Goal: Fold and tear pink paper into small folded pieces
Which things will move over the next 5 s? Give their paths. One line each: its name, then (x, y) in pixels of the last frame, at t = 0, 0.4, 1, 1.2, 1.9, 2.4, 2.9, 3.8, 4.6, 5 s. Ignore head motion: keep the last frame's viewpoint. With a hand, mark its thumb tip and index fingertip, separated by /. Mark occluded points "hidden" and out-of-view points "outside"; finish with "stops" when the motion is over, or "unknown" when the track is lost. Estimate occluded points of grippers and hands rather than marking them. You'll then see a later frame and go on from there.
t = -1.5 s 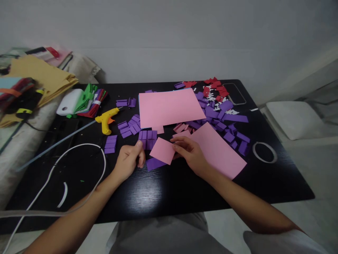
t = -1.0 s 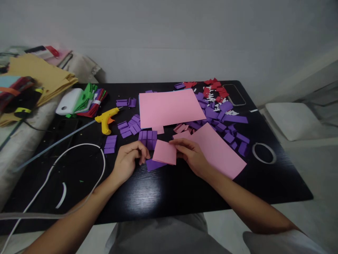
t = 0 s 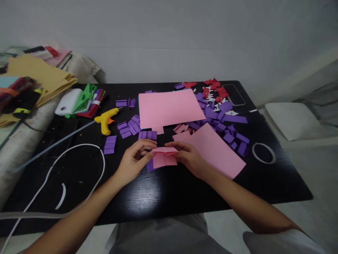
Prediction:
folded pink paper: (165, 157) (164, 154) (163, 152) (164, 151) (165, 153) (161, 148) (161, 147) (163, 147) (165, 149) (166, 146)
left hand: (155, 152)/(156, 149) (156, 151)/(152, 151) (154, 151)/(154, 138) (153, 151)/(153, 139) (161, 163)/(160, 153) (157, 155)/(156, 150) (157, 156)/(153, 150) (158, 153)/(150, 142) (163, 155)/(158, 152) (161, 156)/(161, 157)
right hand: (172, 155)/(167, 145) (166, 158)/(166, 145) (169, 149)/(169, 145) (171, 147)/(168, 142) (172, 146)/(175, 146) (165, 159)/(164, 147) (165, 159)/(166, 153) (167, 156)/(167, 154) (170, 151)/(170, 147) (167, 154)/(168, 148)

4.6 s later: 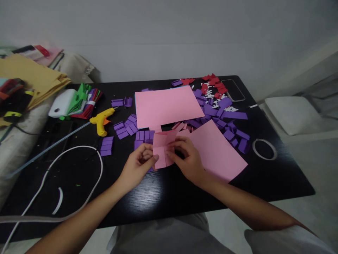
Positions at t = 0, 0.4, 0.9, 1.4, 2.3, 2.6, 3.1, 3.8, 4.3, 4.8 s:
folded pink paper: (163, 149) (164, 146) (164, 149) (164, 153) (164, 148) (161, 151) (164, 159) stops
left hand: (161, 155)/(156, 152) (160, 156)/(159, 157) (158, 156)/(159, 162) (156, 154)/(157, 162) (160, 156)/(160, 145) (155, 151)/(157, 143) (159, 153)/(158, 148) (159, 154)/(156, 159) stops
right hand: (168, 151)/(168, 147) (166, 153)/(167, 148) (165, 155)/(167, 154) (164, 160)/(164, 162) (165, 165)/(157, 163) (170, 154)/(177, 145) (162, 155)/(166, 154) (160, 157)/(162, 150) stops

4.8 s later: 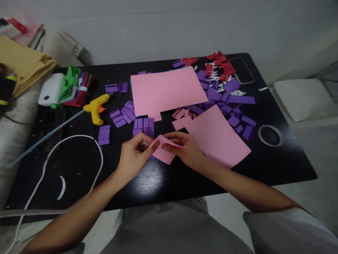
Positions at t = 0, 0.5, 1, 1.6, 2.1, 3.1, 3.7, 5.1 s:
folded pink paper: (165, 148) (165, 148) (167, 145) (167, 150) (164, 154) (164, 148) (164, 147) (159, 139)
left hand: (159, 143)/(154, 146) (156, 141)/(154, 141) (158, 144)/(155, 140) (159, 143)/(157, 140) (157, 144)/(158, 147) (158, 145)/(157, 147) (159, 143)/(156, 151) (161, 143)/(160, 142)
right hand: (160, 147)/(161, 138) (161, 146)/(162, 139) (162, 147)/(158, 139) (161, 147)/(163, 141) (158, 152)/(160, 144) (160, 153)/(165, 140) (162, 151)/(164, 140) (165, 151)/(167, 132)

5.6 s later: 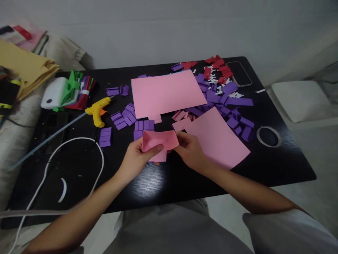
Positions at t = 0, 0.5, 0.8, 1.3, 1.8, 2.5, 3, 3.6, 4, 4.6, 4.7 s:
folded pink paper: (159, 144) (161, 151) (164, 152) (161, 146) (160, 146) (160, 145) (158, 145) (157, 145) (159, 144) stops
left hand: (164, 146)/(160, 146) (160, 151)/(158, 146) (159, 153)/(161, 147) (163, 145)/(159, 145) (163, 143)/(157, 141) (162, 143)/(156, 141) (163, 145)/(153, 141) (162, 145)/(150, 142) (160, 142)/(152, 139) (159, 144)/(153, 136) (160, 144)/(153, 136)
right hand: (165, 142)/(166, 141) (166, 147)/(167, 135) (170, 145)/(168, 140) (166, 144)/(166, 137) (164, 144)/(166, 137) (164, 142)/(168, 137) (162, 143)/(169, 146) (162, 144)/(169, 147) (164, 142)/(172, 141) stops

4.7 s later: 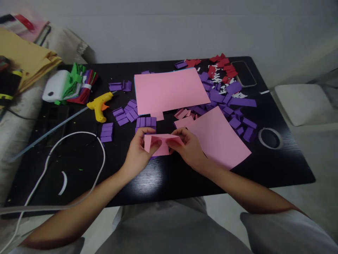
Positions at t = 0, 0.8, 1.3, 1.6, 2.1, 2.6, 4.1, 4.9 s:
folded pink paper: (162, 143) (164, 146) (164, 146) (164, 141) (163, 144) (165, 143) (160, 151) (155, 151)
left hand: (161, 141)/(154, 133) (164, 148)/(158, 135) (163, 146)/(157, 135) (162, 143)/(156, 134) (161, 140)/(156, 134) (153, 144)/(157, 137) (157, 143)/(158, 141) (155, 138)/(154, 142)
right hand: (165, 140)/(172, 137) (170, 138)/(174, 132) (167, 142)/(172, 132) (167, 141)/(169, 133) (168, 142)/(167, 134) (177, 144)/(171, 134) (166, 140)/(165, 140) (170, 139)/(171, 141)

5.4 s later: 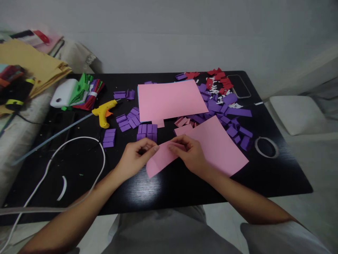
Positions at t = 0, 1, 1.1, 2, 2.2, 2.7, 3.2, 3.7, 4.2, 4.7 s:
folded pink paper: (161, 157) (166, 167) (167, 168) (167, 170) (169, 168) (167, 155) (162, 161) stops
left hand: (159, 148)/(158, 150) (161, 155)/(161, 156) (160, 155)/(160, 156) (162, 158)/(159, 163) (158, 156)/(154, 162) (156, 144)/(154, 139) (160, 148)/(158, 147) (152, 151)/(158, 150) (161, 151)/(160, 151) (155, 147)/(155, 151)
right hand: (167, 146)/(169, 144) (160, 160)/(162, 161) (160, 159)/(162, 162) (162, 160)/(165, 163) (164, 157)/(166, 161) (166, 148)/(168, 143) (167, 148)/(168, 145) (168, 147)/(169, 145) (163, 151)/(163, 150) (165, 150)/(166, 150)

